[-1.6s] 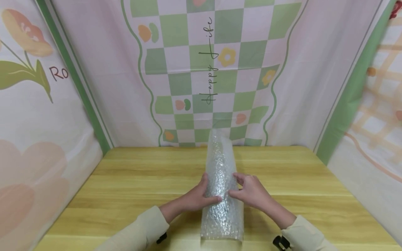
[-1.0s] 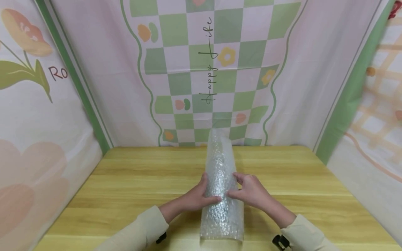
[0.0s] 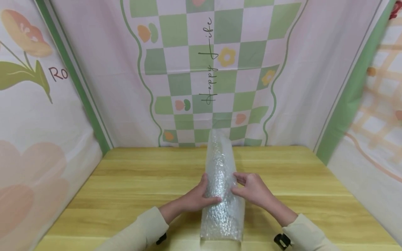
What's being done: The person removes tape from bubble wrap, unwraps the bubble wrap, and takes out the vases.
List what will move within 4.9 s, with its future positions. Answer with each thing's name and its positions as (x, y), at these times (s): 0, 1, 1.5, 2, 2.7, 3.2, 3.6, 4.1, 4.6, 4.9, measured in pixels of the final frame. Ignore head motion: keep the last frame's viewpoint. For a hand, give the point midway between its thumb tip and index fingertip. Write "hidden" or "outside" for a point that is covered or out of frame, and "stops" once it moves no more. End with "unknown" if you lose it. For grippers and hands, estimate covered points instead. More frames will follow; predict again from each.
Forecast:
right hand: (241, 181) (241, 180) (238, 171) (236, 170) (237, 172) (237, 173) (236, 175) (236, 175) (238, 170) (238, 170)

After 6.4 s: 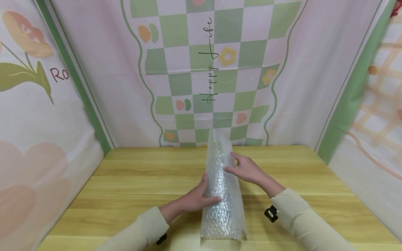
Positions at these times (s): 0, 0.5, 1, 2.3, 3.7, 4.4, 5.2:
right hand: (236, 159) (234, 159) (235, 160) (238, 159) (236, 156) (234, 151) (233, 151)

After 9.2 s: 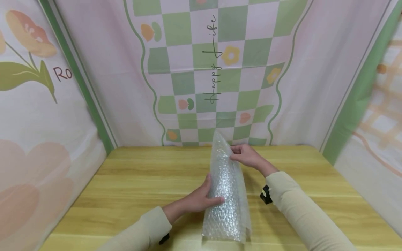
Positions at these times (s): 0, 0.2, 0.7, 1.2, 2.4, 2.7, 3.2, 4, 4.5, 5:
clear bubble wrap bundle: (226, 188) (226, 188) (226, 187) (226, 187) (226, 187) (227, 187) (232, 188) (238, 190) stops
right hand: (238, 152) (237, 152) (237, 152) (237, 153) (241, 151) (245, 151) (253, 155) (263, 162) (266, 168) (270, 173)

